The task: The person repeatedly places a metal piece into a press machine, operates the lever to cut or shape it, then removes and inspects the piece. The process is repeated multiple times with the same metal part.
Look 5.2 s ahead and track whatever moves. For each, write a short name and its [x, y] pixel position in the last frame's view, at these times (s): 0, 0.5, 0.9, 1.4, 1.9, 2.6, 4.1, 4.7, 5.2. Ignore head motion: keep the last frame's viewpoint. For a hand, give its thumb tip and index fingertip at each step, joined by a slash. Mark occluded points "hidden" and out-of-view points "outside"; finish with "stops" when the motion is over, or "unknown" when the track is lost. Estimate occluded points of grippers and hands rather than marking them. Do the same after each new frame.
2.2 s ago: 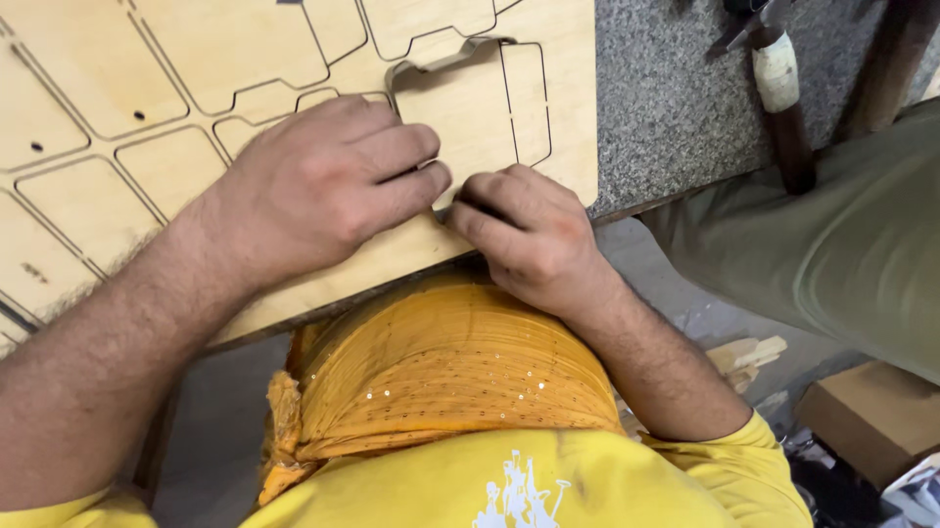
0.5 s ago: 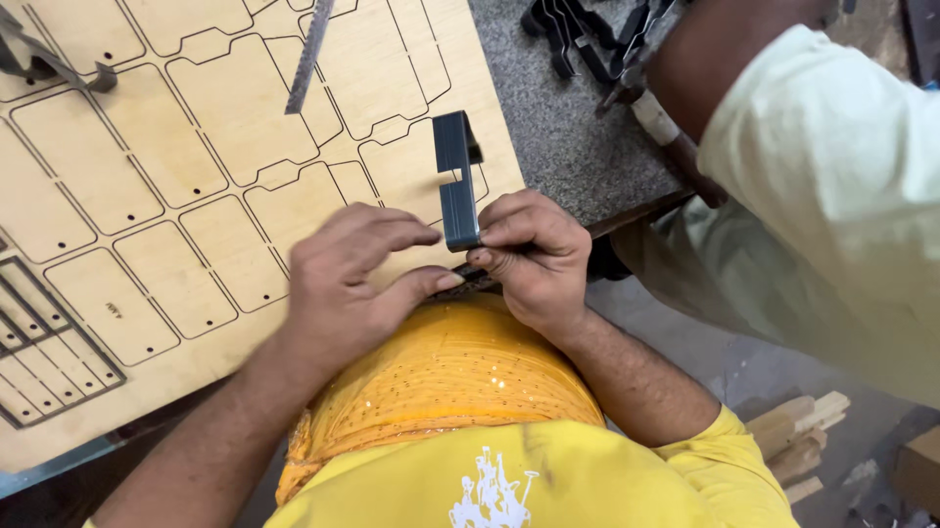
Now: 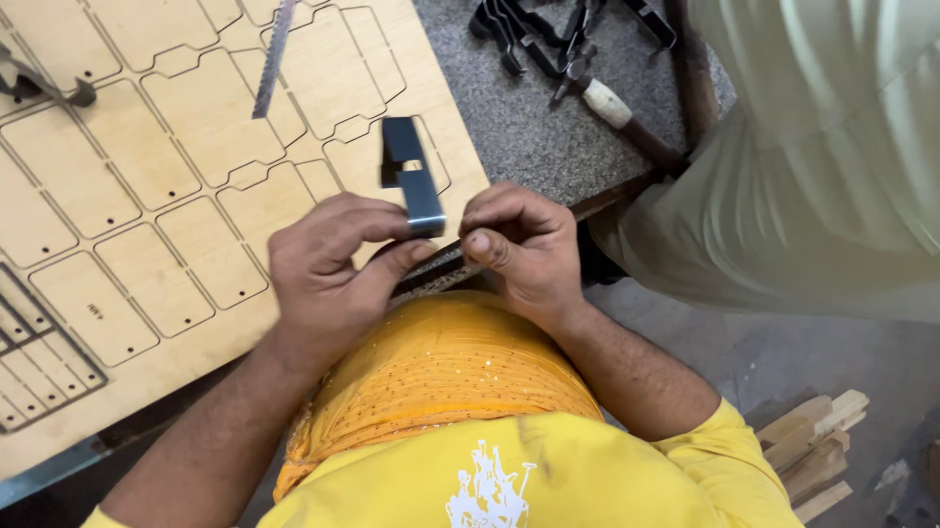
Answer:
bent steel strip: [411, 170] [365, 113] [371, 124] [433, 108] [616, 76] outside outside outside outside
left hand: [424, 243]/[412, 229] [377, 202]/[366, 197] [389, 209]/[377, 205] [417, 210]/[422, 202] [581, 155]/[600, 152] outside outside outside outside
right hand: [475, 245]/[476, 231] [470, 258]/[475, 248] [478, 218]/[482, 207] [471, 195]/[458, 201] [666, 172]/[651, 174] outside outside outside outside

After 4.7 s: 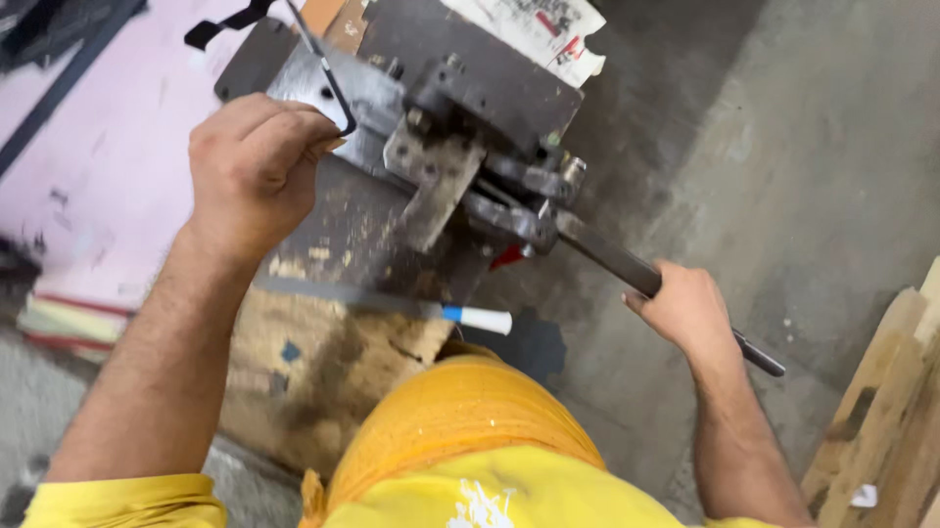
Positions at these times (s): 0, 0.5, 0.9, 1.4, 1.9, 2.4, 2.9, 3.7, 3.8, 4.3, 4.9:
bent steel strip: [314, 53] [219, 520] outside outside outside outside outside outside [182, 504] [327, 116] [340, 97]
press lever handle: [664, 290] [677, 281] [677, 281] [677, 281] [677, 281] [677, 281] [677, 281] [677, 281] [677, 281] [654, 274] [684, 294]
left hand: [325, 129]/[320, 141] outside outside outside outside outside outside outside [185, 509]/[171, 512] [313, 132]/[314, 127] [327, 120]/[331, 113]
right hand: [624, 290]/[649, 268] outside outside outside outside outside outside [419, 460]/[422, 457] [514, 375]/[526, 361] [622, 274]/[654, 271] [643, 288]/[662, 290]

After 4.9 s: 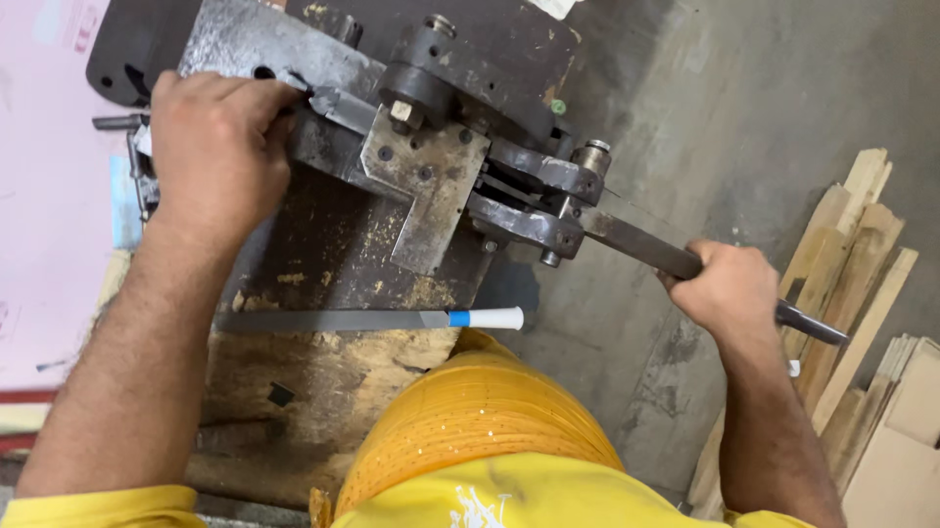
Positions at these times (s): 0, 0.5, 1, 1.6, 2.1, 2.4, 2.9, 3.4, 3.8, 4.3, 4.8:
bent steel strip: [298, 85] [290, 80] [281, 349] outside outside outside outside outside outside outside outside
press lever handle: [705, 273] [693, 261] [674, 283] outside outside hidden hidden hidden hidden hidden hidden
left hand: [285, 118]/[290, 109] [280, 112]/[291, 108] [249, 360]/[254, 372] outside outside outside outside outside outside outside outside
right hand: [661, 269]/[679, 267] [657, 261]/[672, 258] [609, 267]/[643, 232] outside outside outside outside outside outside outside outside

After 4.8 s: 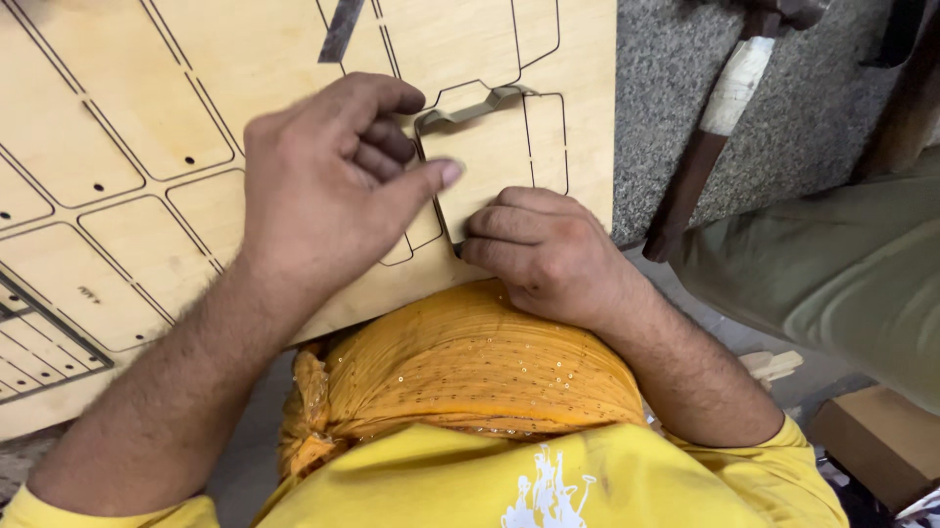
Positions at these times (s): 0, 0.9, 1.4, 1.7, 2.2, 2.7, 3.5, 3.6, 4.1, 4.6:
bent steel strip: [421, 150] [420, 139] [418, 130] [436, 114] [421, 110] [428, 111] [427, 120] [425, 117] [425, 118] [574, 130]
left hand: [444, 150]/[418, 103] [439, 161]/[424, 100] [440, 157]/[430, 92] [438, 145]/[428, 77] [426, 140]/[412, 75] [426, 139]/[411, 74] [436, 142]/[420, 77] [438, 143]/[421, 77] [440, 144]/[401, 123] [529, 166]/[520, 119]
right hand: [492, 264]/[466, 250] [495, 257]/[470, 248] [475, 250]/[465, 242] [471, 244]/[465, 235] [459, 236]/[462, 228] [459, 237]/[466, 231] [469, 245]/[472, 237] [470, 246]/[473, 238] [472, 243]/[477, 238] [576, 295]/[583, 295]

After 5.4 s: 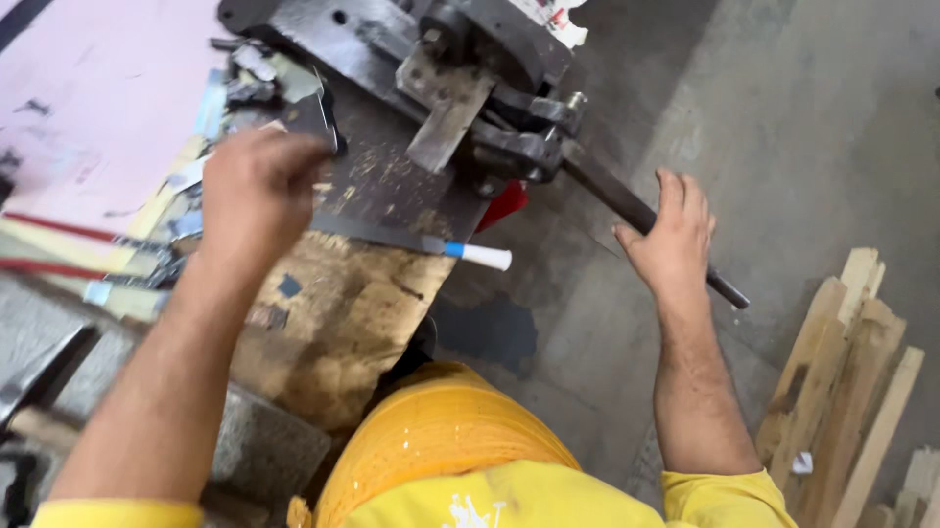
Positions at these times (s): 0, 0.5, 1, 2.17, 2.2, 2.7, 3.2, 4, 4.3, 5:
bent steel strip: [326, 106] [347, 6] [356, 15] outside outside [294, 330] outside outside outside outside
press lever handle: [654, 226] [689, 239] [669, 246] [670, 238] [670, 232] [559, 248] stops
left hand: [323, 164]/[324, 150] [346, 58]/[351, 59] [345, 60]/[353, 56] [368, 17]/[361, 17] [372, 25]/[366, 22] [286, 341]/[283, 310] outside outside outside outside
right hand: [613, 229]/[650, 188] [646, 242]/[666, 240] [643, 249]/[655, 249] [632, 240]/[647, 235] [628, 234]/[645, 222] [386, 303]/[387, 270] outside outside outside outside

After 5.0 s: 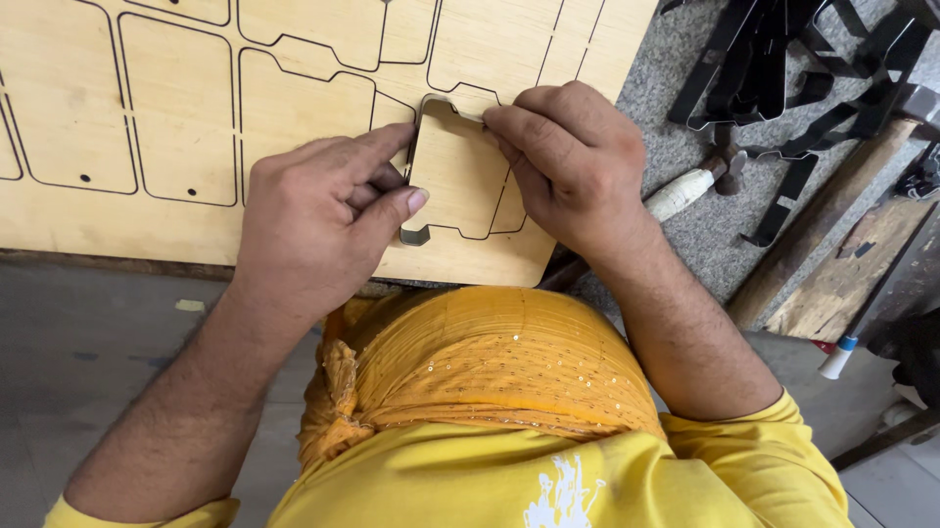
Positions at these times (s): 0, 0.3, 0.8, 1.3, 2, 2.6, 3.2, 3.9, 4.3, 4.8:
bent steel strip: [417, 132] [418, 131] [419, 129] [483, 120] [705, 240] [837, 265] outside outside hidden hidden
press lever handle: [887, 437] [887, 437] [887, 437] [887, 437] [887, 437] [887, 437] [887, 437] [840, 465] [839, 448] [829, 449]
left hand: [419, 193]/[413, 121] [421, 191]/[414, 119] [419, 189]/[415, 119] [417, 189]/[443, 144] [675, 313]/[685, 272] [754, 309]/[780, 303] [893, 337]/[921, 341] outside outside outside
right hand: [497, 127]/[495, 109] [493, 125]/[493, 113] [494, 128]/[493, 115] [537, 188]/[546, 163] [675, 291]/[666, 262] [726, 347]/[724, 336] [832, 413]/[836, 409] [839, 438]/[837, 451] [837, 430]/[834, 438] [828, 435]/[827, 439]

